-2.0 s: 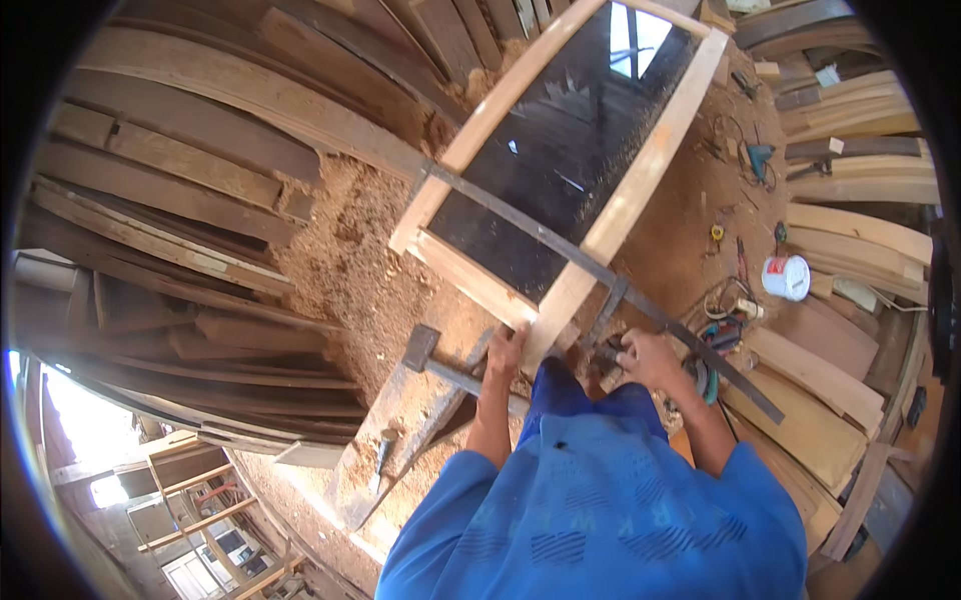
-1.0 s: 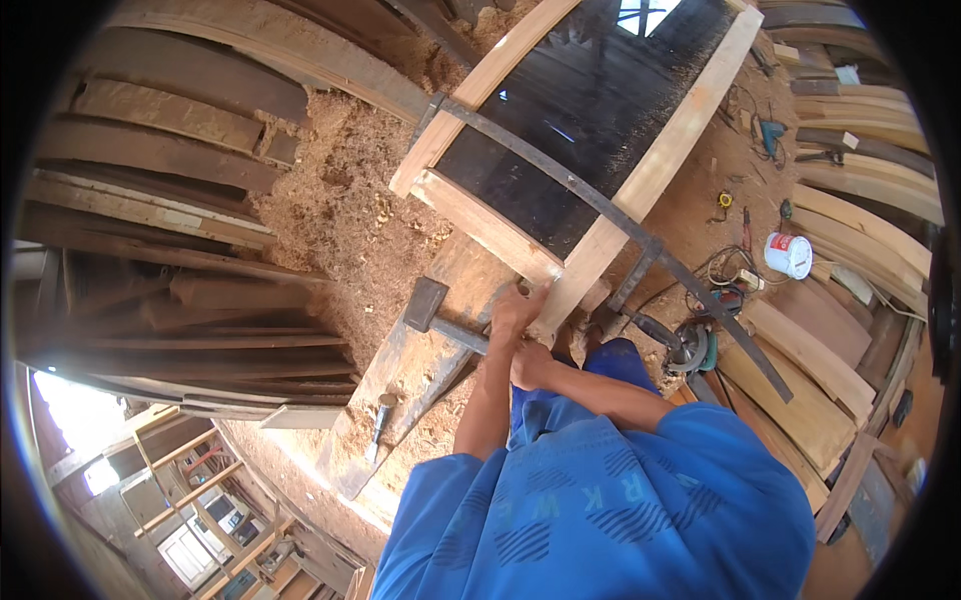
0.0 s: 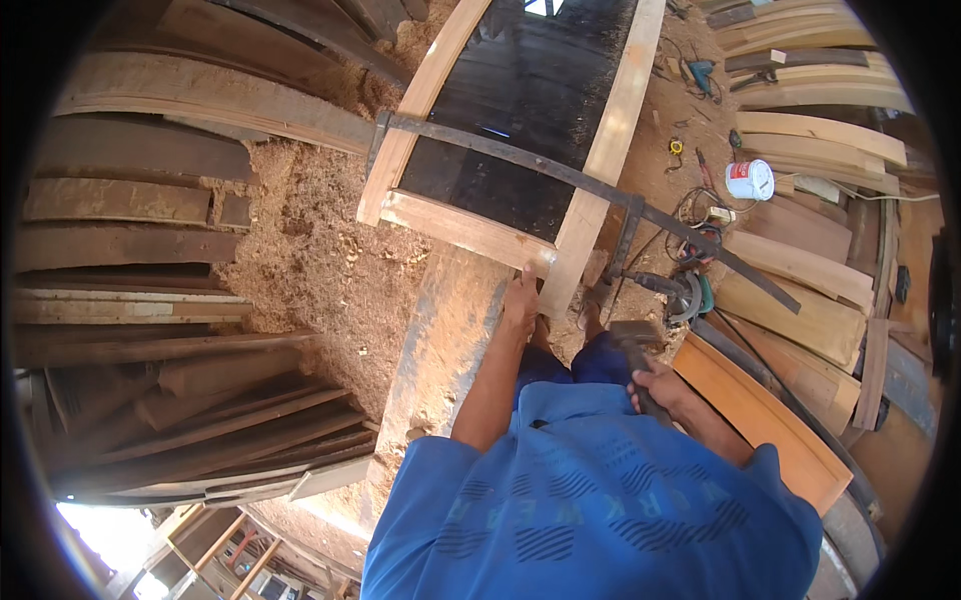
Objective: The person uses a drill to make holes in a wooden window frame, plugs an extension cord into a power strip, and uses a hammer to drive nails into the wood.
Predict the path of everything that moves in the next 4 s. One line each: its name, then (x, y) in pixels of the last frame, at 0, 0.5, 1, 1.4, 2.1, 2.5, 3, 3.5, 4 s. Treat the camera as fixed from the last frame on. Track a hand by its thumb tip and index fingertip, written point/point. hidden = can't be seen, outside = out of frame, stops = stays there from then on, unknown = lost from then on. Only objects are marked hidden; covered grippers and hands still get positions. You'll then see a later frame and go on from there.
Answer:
wooden window frame with dark glass: (518, 105) (518, 102) (508, 104) (505, 97) (505, 97) (511, 92) (565, 50) (556, 48) (553, 50)
long steel bar clamp: (598, 187) (598, 187) (598, 187) (598, 187) (598, 187) (598, 187) (576, 215) (582, 209) (573, 223)
heavy square-headed hammer: (638, 360) (614, 369) (626, 363) (551, 325) (450, 353) (466, 339) stops
left hand: (528, 266)/(540, 277) (527, 263)/(535, 276) (527, 263)/(547, 273) (548, 295)/(548, 293) (530, 338)/(545, 351) (435, 234)/(403, 234) (510, 283)/(477, 287) (526, 286)/(500, 307) (501, 300)/(490, 318)
right hand: (628, 381)/(625, 368) (605, 346)/(599, 350) (630, 368)/(620, 342) (572, 359)/(556, 304) (495, 327)/(489, 314) (643, 219)/(648, 184) (645, 252)/(648, 251) (647, 253)/(646, 245) (637, 270)/(637, 262)

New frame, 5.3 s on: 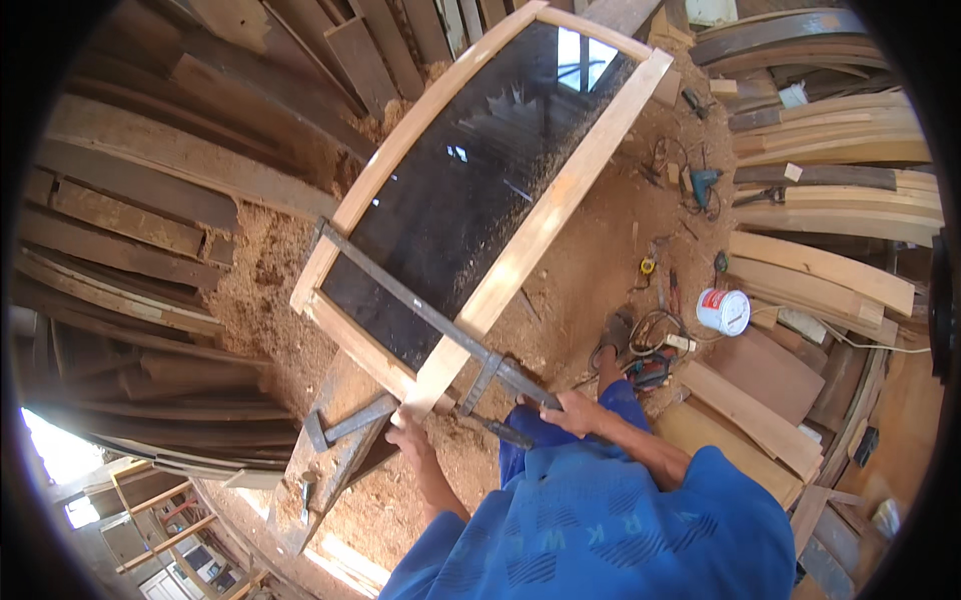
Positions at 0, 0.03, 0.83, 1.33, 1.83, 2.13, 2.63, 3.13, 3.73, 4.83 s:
wooden window frame with dark glass: (458, 202) (459, 199) (504, 138) (524, 112) (534, 91) stops
long steel bar clamp: (468, 345) (470, 345) (522, 265) (561, 205) (583, 212) stops
teal electric drill: (703, 184) (703, 184) (703, 184) (703, 184) (703, 184) (703, 184) (703, 184) (703, 184) (703, 184) (695, 215)
black drill cord with plug: (670, 159) (670, 159) (670, 159) (670, 159) (670, 159) (670, 159) (670, 159) (670, 159) (670, 159) (694, 166)
left hand: (404, 405)/(401, 419) (403, 405)/(403, 417) (446, 347)/(440, 356) (471, 297)/(467, 304) (499, 226)/(471, 220) (570, 143)/(551, 126) (589, 147)/(563, 113) (566, 162)/(566, 111) (537, 167)/(522, 123) (566, 164)/(566, 112)
right hand: (545, 419)/(553, 413) (545, 419)/(552, 413) (600, 340)/(604, 338) (630, 284)/(632, 281) (671, 250)/(673, 245) (693, 240)/(696, 242) (692, 244)/(693, 248) (683, 231)/(687, 225) (664, 242)/(666, 242) (695, 231)/(701, 235)

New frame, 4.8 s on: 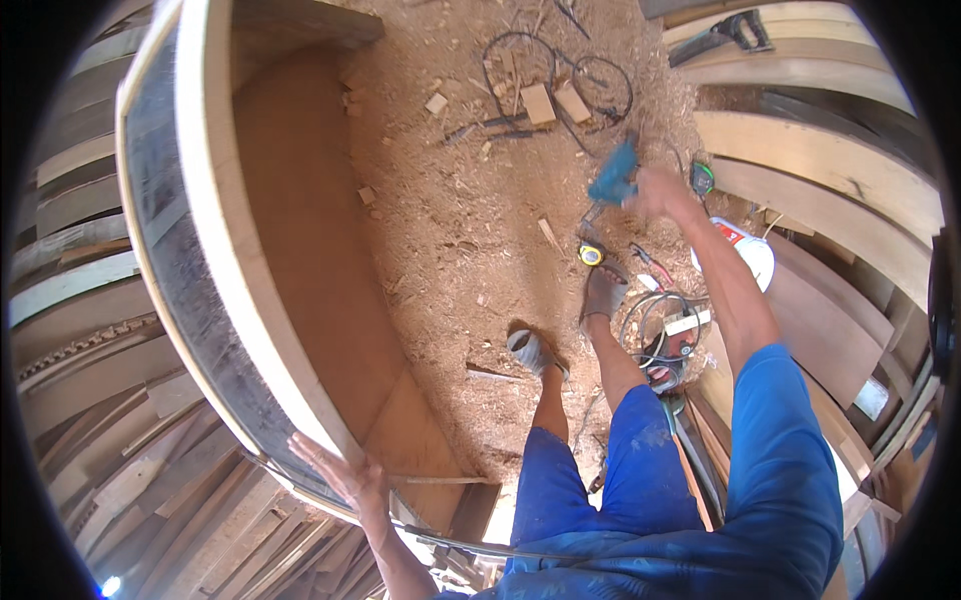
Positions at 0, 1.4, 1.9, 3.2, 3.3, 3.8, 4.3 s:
teal electric drill: (614, 177) outside outside outside outside outside (413, 557)
black drill cord with plug: (559, 75) (661, 538) (768, 518) (649, 571) (648, 552) (598, 540) (565, 539)
left hand: (360, 459)/(293, 437) (460, 588)/(488, 542) (432, 599)/(455, 572) outside/(577, 580) outside/(564, 582) outside/(466, 581) (419, 558)/(410, 541)
right hand: (630, 204)/(644, 191) (643, 523)/(611, 529) (867, 471)/(863, 465) (614, 552)/(600, 543) (608, 521)/(595, 515) (679, 520)/(672, 517) (583, 534)/(577, 534)

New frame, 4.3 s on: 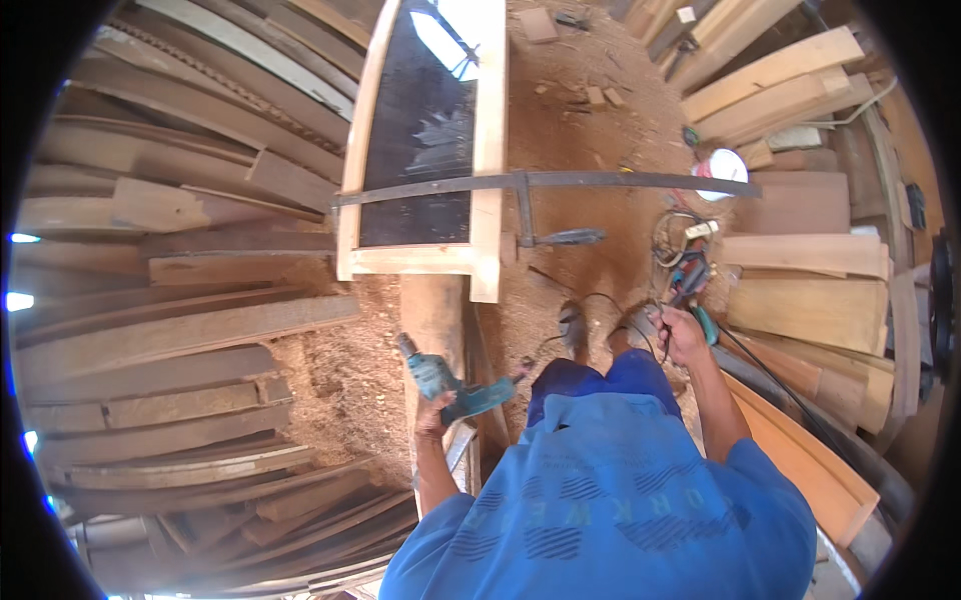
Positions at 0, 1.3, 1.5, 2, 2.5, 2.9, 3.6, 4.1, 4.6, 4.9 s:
teal electric drill: (443, 385) (438, 390) (443, 388) (443, 364) stops
black drill cord with plug: (638, 322) (598, 337) (597, 333) (585, 332) (677, 321) (668, 328) (666, 325) (611, 345) (615, 332) (646, 303)
left hand: (447, 397)/(441, 379) (408, 373)/(389, 372) (409, 367)/(394, 369) (596, 300)/(595, 316) (565, 393)/(564, 389) (573, 389)/(570, 388) (594, 401)/(587, 403) (578, 384)/(571, 384) (579, 376)/(573, 369) (597, 325)/(582, 312)
right hand: (655, 312)/(649, 315) (619, 316)/(618, 323) (624, 315)/(619, 322) (576, 366)/(564, 369) (772, 245)/(763, 241) (770, 269)/(762, 278) (701, 265)/(700, 271) (695, 236)/(693, 244) (690, 230)/(685, 236) (668, 261)/(666, 266)

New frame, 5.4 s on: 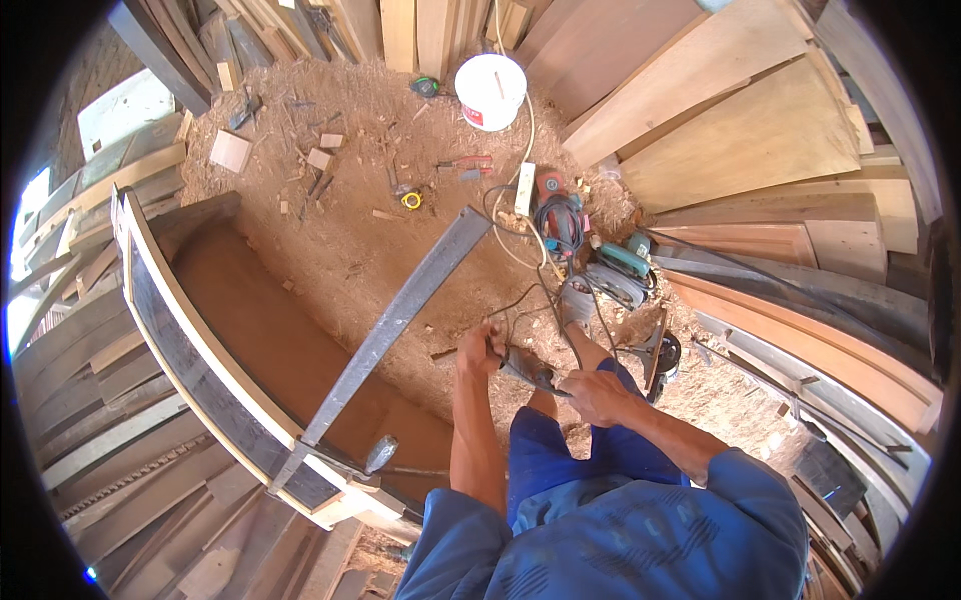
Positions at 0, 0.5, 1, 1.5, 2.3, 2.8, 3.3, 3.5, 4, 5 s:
white power strip: (524, 189) (524, 189) (524, 189) (613, 261) (551, 365) (554, 368) (545, 367) (544, 367) (547, 359) (540, 355)
black drill cord with plug: (533, 375) (549, 391) (578, 374) (642, 329) (626, 366) (589, 426) (575, 405) (567, 405) (559, 398) (554, 386)
left hand: (483, 317)/(494, 327) (537, 295)/(517, 290) (523, 240)/(521, 244) (538, 345)/(540, 340) (532, 338)/(552, 341) (551, 354)/(560, 350) (523, 348)/(549, 346) (524, 350)/(551, 346) (524, 348)/(548, 340) (514, 341)/(543, 336)
right hand: (569, 404)/(567, 399) (539, 456)/(533, 449) (550, 438)/(533, 423) (650, 285)/(629, 292) (633, 360)/(634, 332) (594, 421)/(584, 404) (586, 397)/(581, 390) (578, 401)/(577, 390) (570, 390)/(576, 386) (563, 382)/(570, 379)

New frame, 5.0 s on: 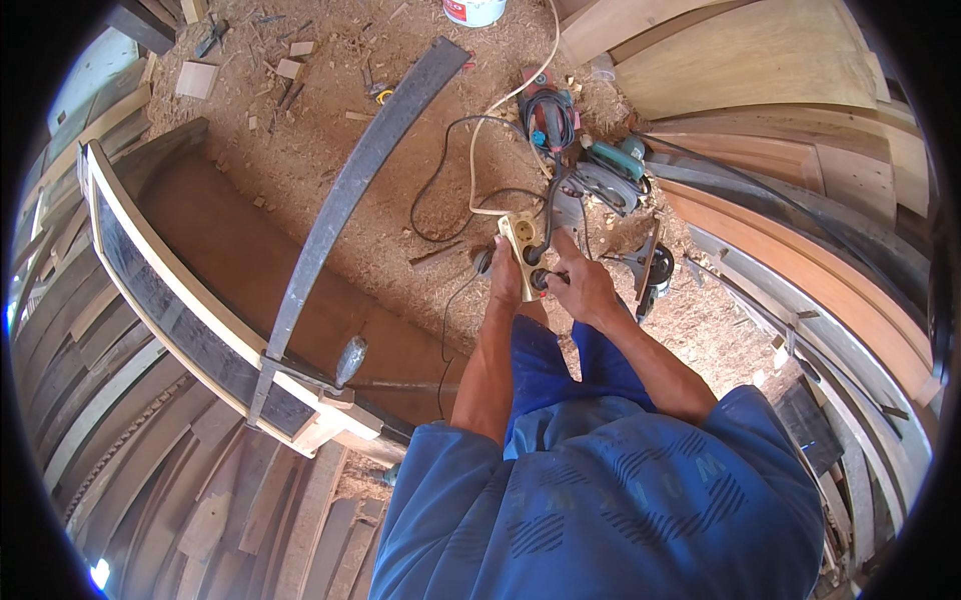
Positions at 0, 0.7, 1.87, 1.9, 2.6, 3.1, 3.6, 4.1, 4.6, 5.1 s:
wooden window frame with dark glass: (173, 315) (173, 315) (173, 315) (173, 315) (173, 315) (235, 334) (235, 356) (225, 406) stops
teal electric drill: (387, 475) (387, 475) (397, 520) (393, 527) (313, 549) (289, 538) (283, 530) (290, 522) (280, 533) (275, 535)
white power strip: (524, 255) (538, 223) (514, 267) (514, 267) (514, 267) (514, 267) (514, 267) hidden hidden hidden
black drill cord with plug: (542, 279) (524, 257) (395, 441) (395, 441) (395, 441) hidden hidden hidden hidden hidden
left hand: (495, 236)/(527, 232) (517, 256)/(514, 253) (415, 463)/(415, 456) (411, 467)/(411, 458) (372, 437)/(372, 418) (366, 381)/(378, 369) (375, 398)/(380, 388) (349, 439)/(368, 419) (312, 465)/(322, 441) (310, 466)/(319, 444)
right hand: (551, 280)/(559, 276) (542, 250)/(545, 243) (445, 485)/(418, 481) (441, 485)/(414, 482) (403, 478)/(389, 458) (363, 499)/(359, 486) (353, 501)/(348, 482) (357, 502)/(353, 479) (355, 505)/(350, 483) (345, 510)/(340, 488)

